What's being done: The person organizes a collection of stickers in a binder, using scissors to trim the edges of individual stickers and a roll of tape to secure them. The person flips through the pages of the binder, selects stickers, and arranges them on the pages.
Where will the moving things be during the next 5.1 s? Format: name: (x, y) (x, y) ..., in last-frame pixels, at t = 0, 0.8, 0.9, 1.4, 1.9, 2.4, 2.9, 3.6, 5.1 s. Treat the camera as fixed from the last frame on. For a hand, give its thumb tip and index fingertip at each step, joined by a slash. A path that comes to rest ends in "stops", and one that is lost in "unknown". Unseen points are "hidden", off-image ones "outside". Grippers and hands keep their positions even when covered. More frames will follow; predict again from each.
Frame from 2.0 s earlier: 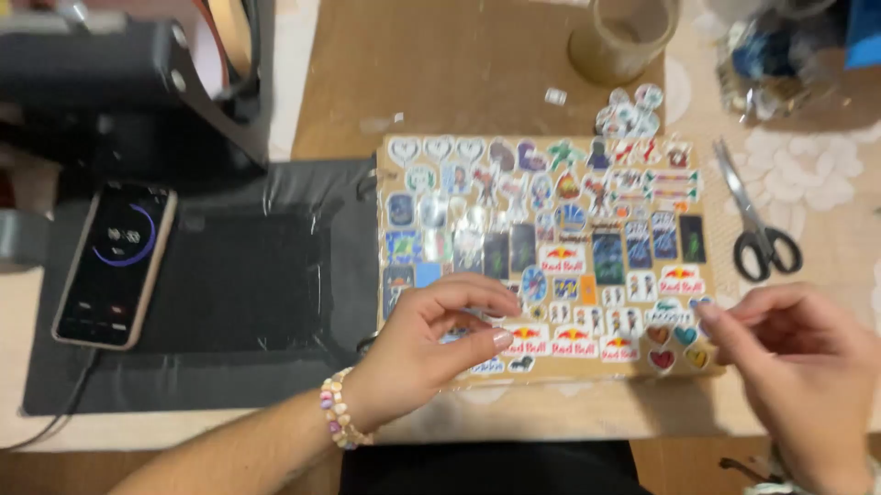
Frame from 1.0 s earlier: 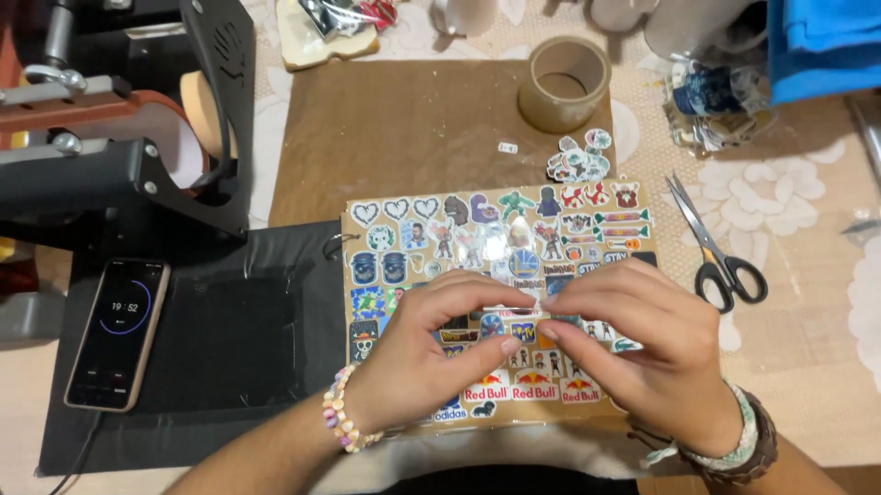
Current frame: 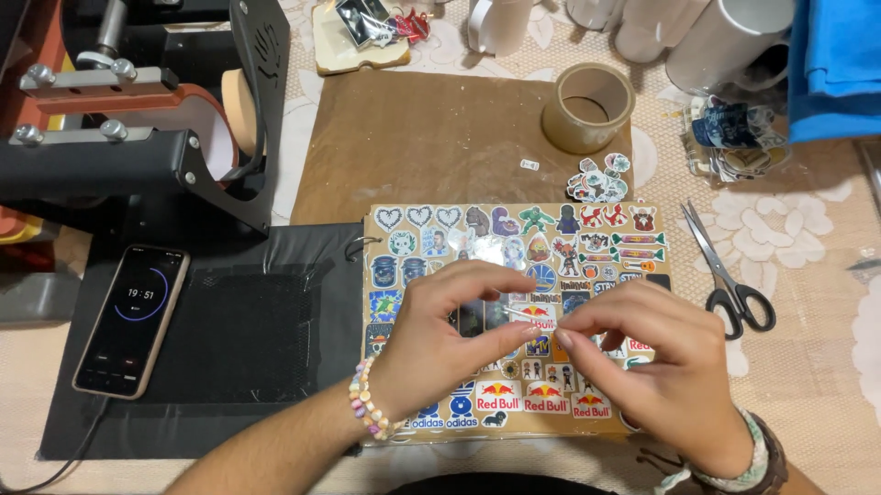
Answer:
black-handled scissors: (724, 275) (721, 280) (728, 280) (618, 363) (610, 356) (592, 312) (638, 294) (733, 279) (733, 279)
small white rectangular sticker: (529, 165) (529, 165) (529, 165) (529, 165) (529, 165) (529, 165) (529, 165) (531, 161) (553, 376)
strip of clear tape: (530, 315) (548, 292) (549, 288) (592, 294) (585, 293) (555, 237) (557, 231) hidden hidden
left hand: (534, 329)/(533, 291) (539, 294)/(540, 282) (540, 291)/(542, 279) (581, 308)/(587, 289) (570, 299)/(577, 290) (554, 289)/(561, 266) (553, 275)/(545, 230) (435, 247)/(417, 205) (499, 433)/(514, 419)
right hand: (560, 333)/(565, 335) (733, 325)/(735, 278) (733, 323)/(749, 270) (561, 403)/(591, 368) (558, 386)/(590, 374) (600, 333)/(600, 330) (621, 327)/(643, 296) (537, 171)/(533, 167) (583, 440)/(570, 384)

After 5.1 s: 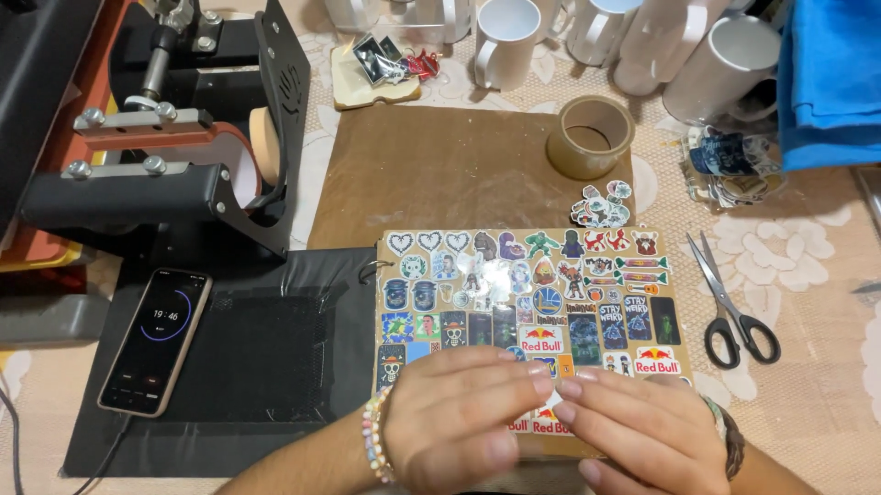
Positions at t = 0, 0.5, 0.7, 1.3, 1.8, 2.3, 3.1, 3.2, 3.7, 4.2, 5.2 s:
small white rectangular sticker: (553, 400) (551, 398) (550, 396) (561, 398) (555, 384) (580, 377) (717, 297) (702, 292) (546, 268) (616, 276) (641, 346)
strip of clear tape: hidden hidden hidden hidden hidden hidden (440, 232) (413, 223) (389, 216) (412, 240) (400, 214)
left hand: (503, 455)/(517, 442) outside/(530, 398) (476, 476)/(531, 394) outside/(534, 397) (522, 391)/(430, 306) (544, 371)/(513, 318) (449, 333)/(431, 236) (428, 316)/(405, 222) (410, 292)/(381, 215) (403, 289)/(407, 245) (392, 261)/(393, 220)
right hand: (586, 465)/(572, 409) (568, 478)/(554, 414) (562, 469)/(550, 409) (573, 401)/(567, 411) (585, 418)/(566, 405) (582, 386)/(594, 383) (725, 294)/(724, 308) (722, 287)/(725, 303) (586, 275)/(590, 286) (653, 278)/(651, 272) (654, 323)/(668, 336)

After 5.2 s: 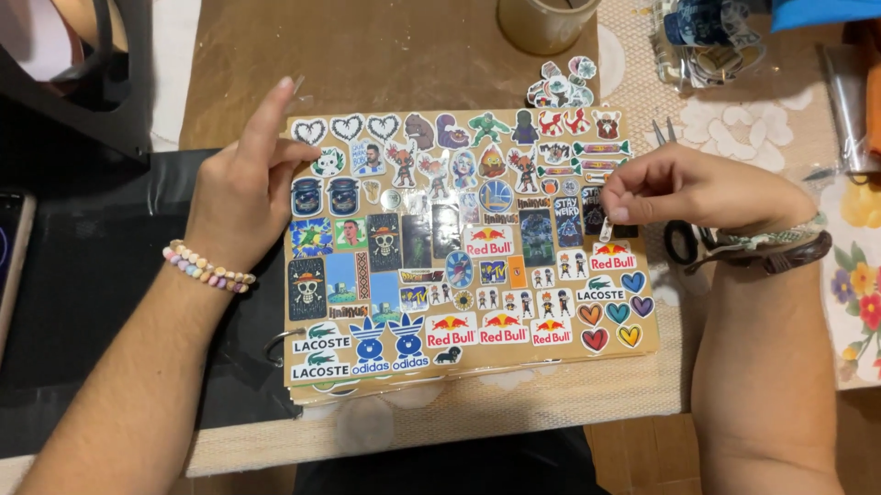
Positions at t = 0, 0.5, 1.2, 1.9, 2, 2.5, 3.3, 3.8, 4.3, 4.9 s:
small white rectangular sticker: (607, 228) (595, 234) (595, 213) (606, 175) (617, 175) (627, 256) (484, 352) (473, 356) stops
strip of clear tape: (296, 85) (298, 89) (299, 101) (284, 109) (284, 109) (273, 107) (282, 98) (458, 254) (471, 242) hidden
left hand: (295, 156)/(281, 88) (295, 158)/(284, 91) (300, 179)/(286, 105) (289, 187)/(271, 118) (288, 186)/(271, 116) (287, 182)/(266, 104) (302, 182)/(263, 103) (449, 360)/(456, 258) (455, 349)/(468, 247) (434, 371)/(478, 330)
right hand: (610, 216)/(624, 231) (596, 223)/(617, 238) (602, 208)/(612, 223) (618, 167)/(617, 171) (630, 172)/(628, 169) (644, 249)/(639, 218) (500, 354)/(515, 333) (493, 362)/(523, 363) (480, 370)/(487, 355) (480, 370)/(481, 356)

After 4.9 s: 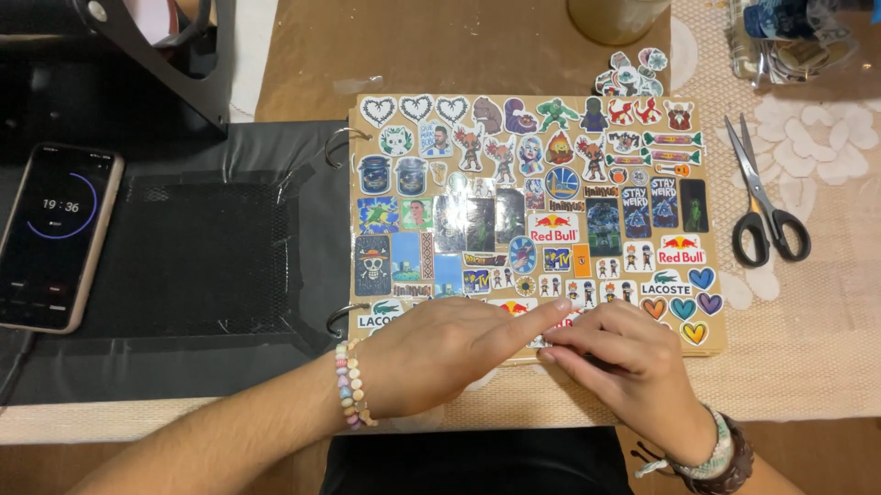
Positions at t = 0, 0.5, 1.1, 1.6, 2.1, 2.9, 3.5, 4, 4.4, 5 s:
black-handled scissors: (760, 201) (760, 201) (760, 201) (758, 201) (750, 208) (857, 187) (745, 164) (706, 166) (711, 158) (611, 290)
strip of clear tape: hidden hidden hidden (486, 241) (544, 223) (590, 186) (626, 209) (582, 212) (590, 205) (610, 204)
left hand: (500, 350)/(556, 308) (513, 359)/(567, 332) (529, 372)/(580, 349) (467, 267)/(477, 242) (526, 242)/(537, 220) (554, 208)/(590, 182) (595, 227)/(622, 200) (588, 225)/(591, 201) (580, 218)/(581, 209) (595, 218)/(600, 201)
right hand: (546, 353)/(549, 338) (551, 349)/(560, 343) (574, 357)/(571, 329) (763, 255)/(774, 216) (773, 246)/(767, 212) (804, 241)/(842, 181) (635, 234)/(670, 218) (603, 225)/(634, 220) (601, 227)/(630, 209) (549, 310)/(580, 306)

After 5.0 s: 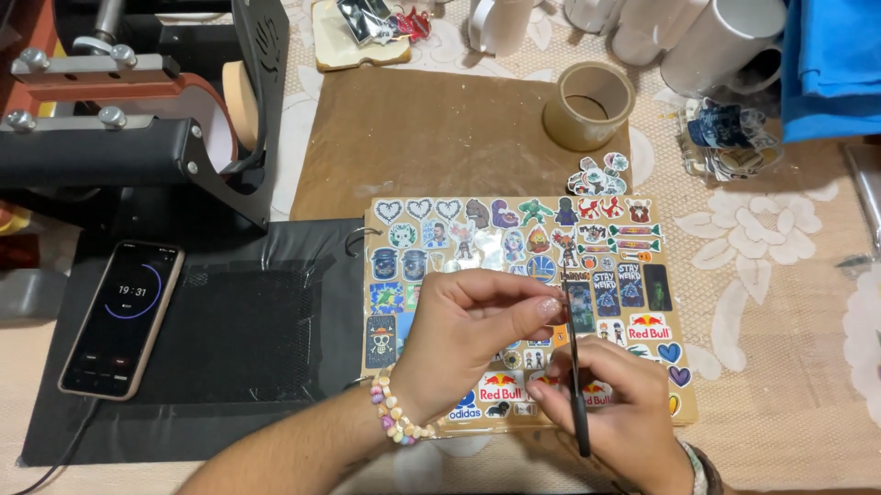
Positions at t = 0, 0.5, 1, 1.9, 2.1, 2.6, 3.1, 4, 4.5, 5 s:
black-handled scissors: (574, 368) (576, 375) (578, 345) (730, 284) (730, 273) (726, 281) stops
small round green sticker: hidden hidden hidden hidden hidden (614, 177) (614, 181) (560, 337) (549, 350) (553, 375)
strip of clear tape: (564, 301) (562, 299) (532, 283) hidden hidden hidden hidden hidden hidden hidden
left hand: (552, 313)/(558, 298) (552, 311)/(554, 295) (540, 315)/(528, 279) (479, 281)/(469, 230) (444, 267)/(428, 227) (429, 264)/(418, 231) (433, 270)/(424, 238) (505, 376)/(513, 360) (519, 416)/(538, 406) (504, 413)/(509, 404)
right hand: (528, 383)/(554, 379) (534, 380)/(552, 382) (550, 352)/(565, 364) (723, 327)/(736, 280) (737, 312)/(741, 289) (612, 178)/(613, 158) (612, 182)/(612, 176) (581, 382)/(567, 356) (591, 412)/(574, 364) (610, 428)/(580, 383)

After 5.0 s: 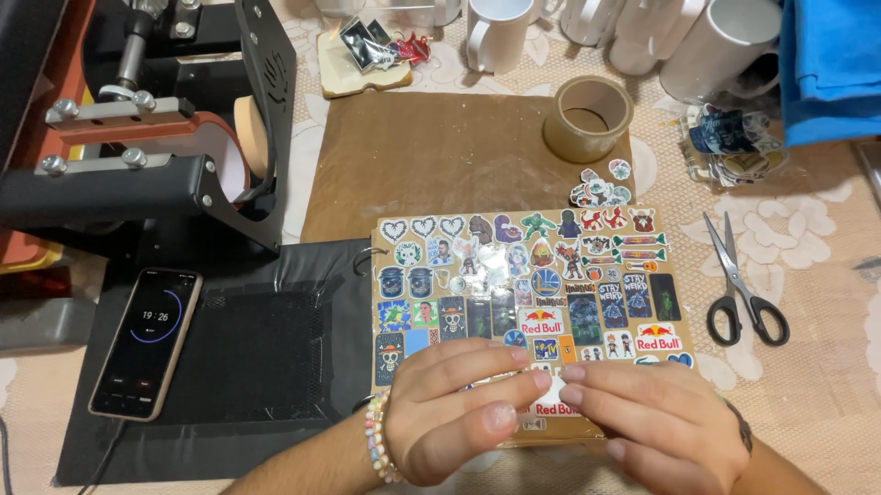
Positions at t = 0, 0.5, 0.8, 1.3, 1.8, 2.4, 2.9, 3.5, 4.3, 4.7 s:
small round green sticker: (553, 389) (558, 400) (558, 399) (563, 421) (573, 401) (503, 481) (481, 466) (505, 455) (684, 216) (708, 220)
brown binder page covered in stickers: (529, 322) (529, 322) (529, 322) (529, 322) (529, 322) (529, 322) (529, 322) (529, 322) (534, 317) (547, 315)
left hand: (503, 429)/(506, 420) (512, 442)/(510, 432) (547, 405)/(478, 304) (516, 439)/(536, 400) (538, 443)/(527, 360) (488, 483)/(470, 476) (461, 492)/(451, 462) (488, 462)/(481, 445) (478, 435)/(474, 372) (502, 471)/(493, 456)
right hand: (615, 441)/(583, 396) (617, 444)/(590, 405) (619, 449)/(621, 442) (565, 418)/(558, 381) (587, 403)/(595, 375) outside/(515, 484) (499, 482)/(494, 465) (525, 475)/(521, 456) (697, 225)/(702, 225) (720, 227)/(734, 236)

